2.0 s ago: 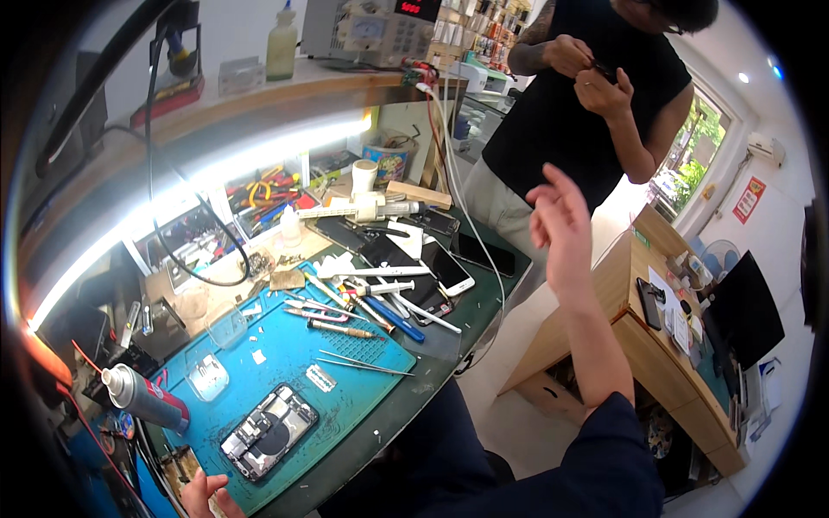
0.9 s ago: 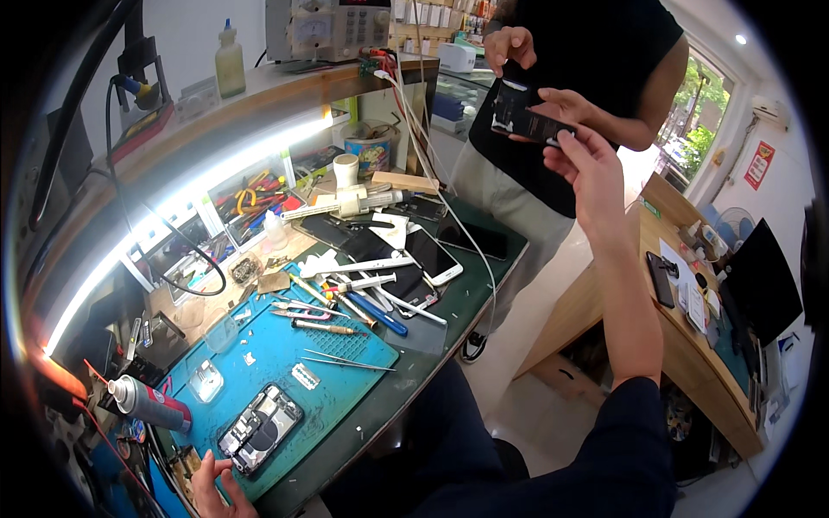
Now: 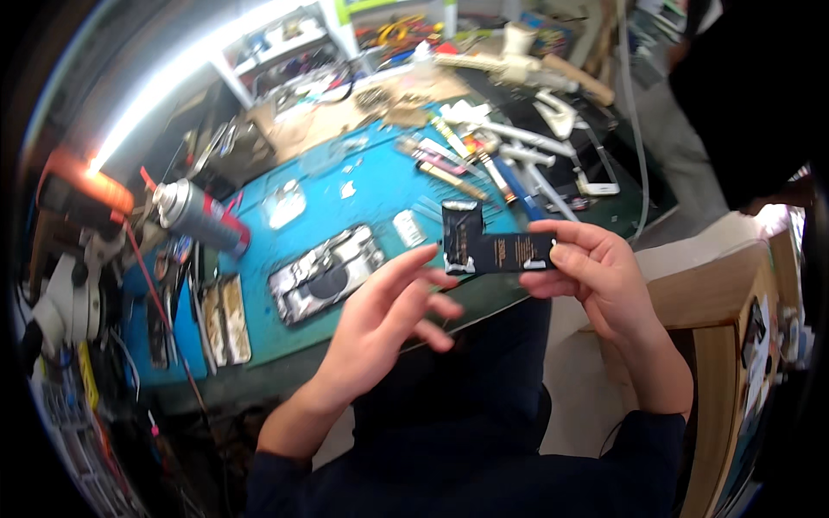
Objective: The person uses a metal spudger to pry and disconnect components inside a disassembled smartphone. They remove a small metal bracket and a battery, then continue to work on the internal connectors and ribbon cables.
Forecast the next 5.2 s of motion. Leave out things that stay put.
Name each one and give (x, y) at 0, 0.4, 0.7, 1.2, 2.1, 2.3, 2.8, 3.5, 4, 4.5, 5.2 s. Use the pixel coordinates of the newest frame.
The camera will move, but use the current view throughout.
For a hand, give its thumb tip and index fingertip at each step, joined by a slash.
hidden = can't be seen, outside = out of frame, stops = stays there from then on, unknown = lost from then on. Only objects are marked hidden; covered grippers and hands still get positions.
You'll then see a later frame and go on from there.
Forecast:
black L-shaped phone battery: (492, 250) (465, 272) (464, 271) (474, 280) (476, 282) (471, 291) (470, 297) (480, 296) stops
left hand: (411, 280)/(430, 257) (417, 267)/(434, 300) (414, 268)/(432, 302) (412, 300)/(443, 265) (427, 297)/(440, 256) (432, 310)/(448, 280) (423, 310)/(450, 290) (440, 316)/(461, 287) (441, 313)/(460, 299) (437, 317)/(459, 297) (440, 321)/(465, 297)
right hand: (556, 245)/(529, 224) (530, 272)/(497, 246) (524, 280)/(495, 247) (536, 268)/(511, 223) (526, 265)/(511, 228) (514, 266)/(501, 232) (525, 256)/(504, 238) (520, 263)/(505, 245) (522, 271)/(506, 243) (522, 265)/(504, 242) (521, 253)/(501, 244)

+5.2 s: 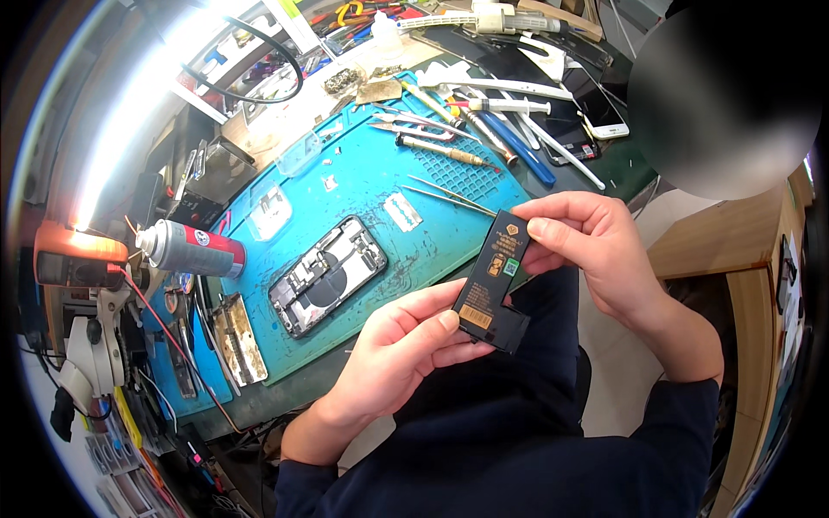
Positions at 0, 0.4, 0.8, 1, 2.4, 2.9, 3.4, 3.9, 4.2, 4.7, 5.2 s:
black L-shaped phone battery: (494, 278) (493, 276) (488, 276) (483, 279) (484, 255) (500, 256) (502, 226) (501, 219) (512, 227) (620, 136) (612, 135)
left hand: (452, 311)/(479, 277) (449, 309)/(477, 276) (449, 313)/(470, 270) (440, 310)/(460, 263) (456, 281)/(495, 278) (461, 279)/(500, 268) (490, 222)/(500, 242) (483, 219)/(502, 230) (497, 235)/(515, 240) (390, 314)/(387, 263) (276, 373)/(245, 344)
right hand: (532, 220)/(509, 212) (531, 217)/(506, 209) (535, 223)/(505, 208) (531, 235)/(505, 209) (480, 357)/(475, 273) (525, 255)/(516, 226) (545, 252)/(519, 223) (568, 228)/(564, 219) (567, 264)/(564, 246) (630, 171)/(620, 154) (641, 156)/(631, 144)

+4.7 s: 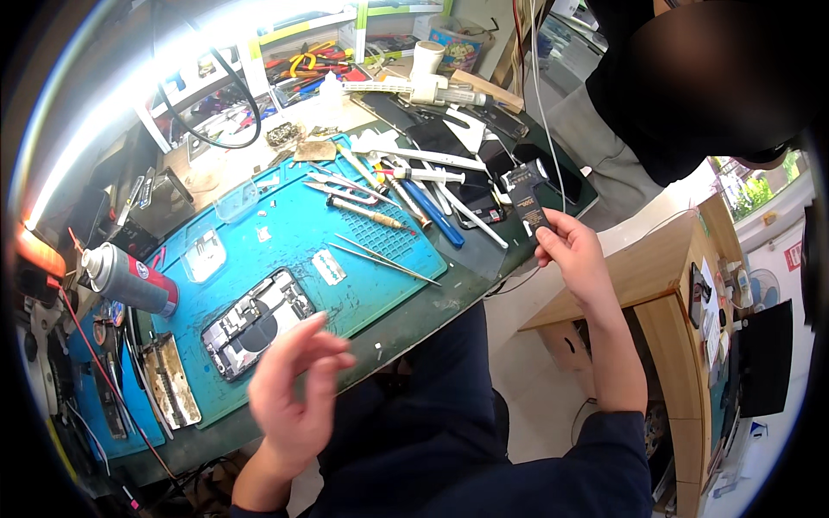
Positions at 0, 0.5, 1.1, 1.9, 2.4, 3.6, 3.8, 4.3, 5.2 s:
black L-shaped phone battery: (526, 199) (518, 199) (494, 187) stops
metal tweezers: (383, 260) (383, 260) (383, 260) (340, 300) (326, 292) (310, 280) (314, 276) (313, 277) (320, 275)
left hand: (320, 359)/(317, 312) (211, 415)/(180, 384) (222, 380)/(169, 335) (297, 397)/(230, 326) (298, 399)/(239, 330) (281, 387)/(231, 329) (280, 382)/(241, 320) (293, 361)/(283, 318) (291, 357)/(283, 318)
right hand: (533, 230)/(524, 215) (544, 216)/(536, 205) (467, 263)/(452, 242) (367, 298)/(339, 285) (357, 294)/(329, 283) (343, 275)/(328, 270) stops

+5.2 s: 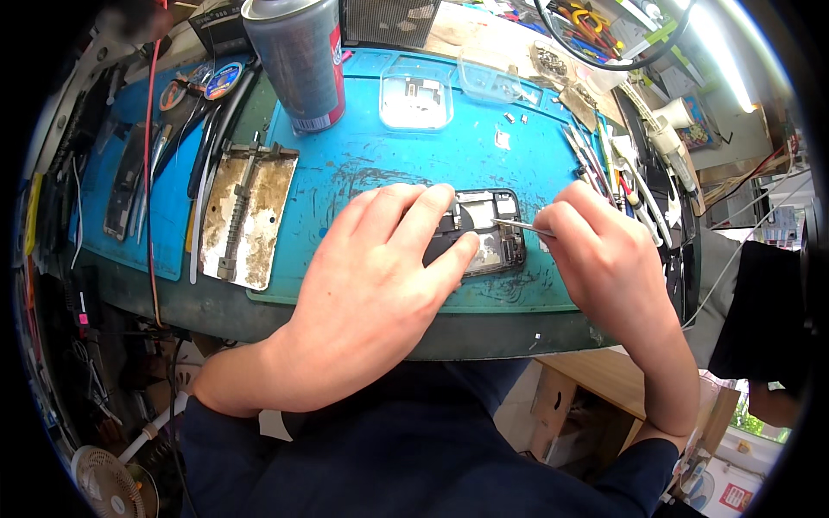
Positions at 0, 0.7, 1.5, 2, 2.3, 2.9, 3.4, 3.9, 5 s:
metal tweezers: (531, 228) (530, 250) (530, 252) (526, 244) (527, 246) (531, 248) (527, 244) (527, 239) (523, 239)
left hand: (432, 281)/(467, 239) (438, 288)/(470, 233) (441, 287)/(467, 218) (442, 287)/(464, 215) (444, 287)/(464, 215) (443, 289)/(462, 215) stops
right hand: (552, 243)/(549, 230) (541, 276)/(534, 242) (532, 265)/(540, 256) (532, 263)/(545, 253) (532, 260)/(544, 250) stops

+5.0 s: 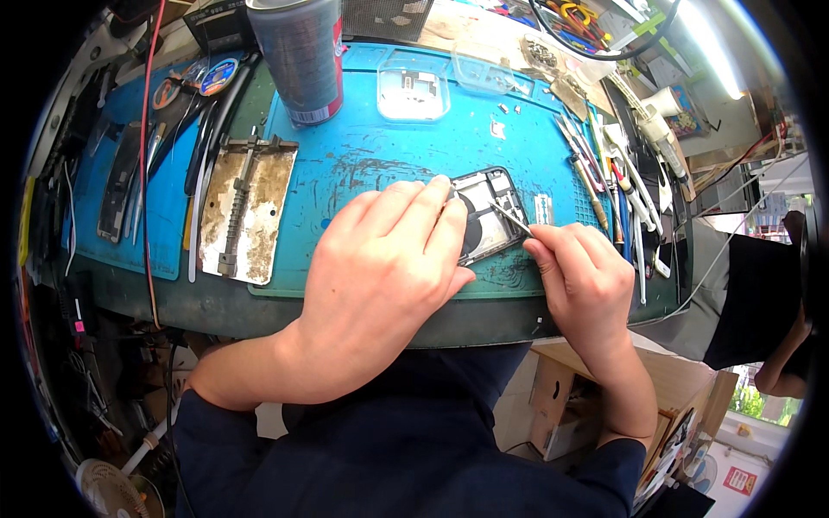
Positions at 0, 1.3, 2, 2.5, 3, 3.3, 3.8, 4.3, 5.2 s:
metal tweezers: (521, 225) (525, 237) (516, 227) (516, 230) (511, 218) (516, 226) (512, 220) (507, 217) (503, 388)
left hand: (443, 277)/(457, 203) (446, 273)/(457, 207) (448, 275)/(455, 206) (446, 273)/(456, 206) (445, 271)/(454, 204) (445, 270)/(454, 204) (444, 270)/(453, 205) (454, 263)/(458, 196) (453, 380)/(475, 379)
right hand: (528, 246)/(538, 232) (522, 249)/(529, 233) (515, 238)/(525, 226) (510, 244)/(522, 230) (514, 241)/(525, 225) (510, 242)/(521, 223) (509, 239)/(515, 218) (509, 237)/(512, 215) (526, 392)/(520, 381)

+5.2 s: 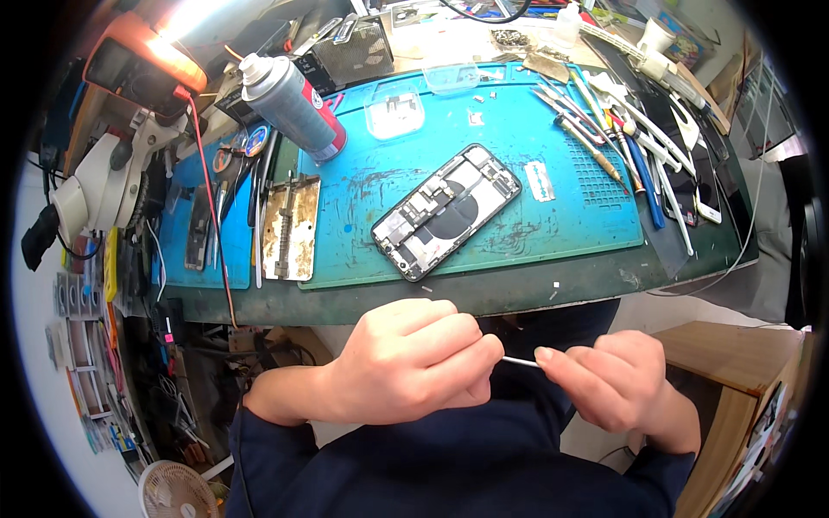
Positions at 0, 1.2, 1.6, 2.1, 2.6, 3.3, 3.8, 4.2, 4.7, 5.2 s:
metal tweezers: (528, 363) (574, 302) (566, 317) (589, 320) (604, 248) (512, 191) (507, 181) (504, 183) (505, 183) (510, 186)
left hand: (468, 351)/(483, 347) (546, 326)/(557, 281) (557, 301)/(585, 311) (566, 323)/(591, 326) (552, 370)/(587, 348) (454, 289)/(406, 192) (425, 291)/(415, 183) (400, 276)/(411, 181) (406, 275)/(437, 210) (409, 271)/(447, 224)
right hand: (559, 368)/(540, 352) (581, 324)/(573, 305) (555, 348)/(539, 320) (557, 367)/(551, 339) (611, 258)/(611, 235) (543, 200)/(526, 181) (546, 186)/(524, 171) (541, 187)/(522, 171) (528, 186)/(524, 174) (523, 189)/(525, 180)

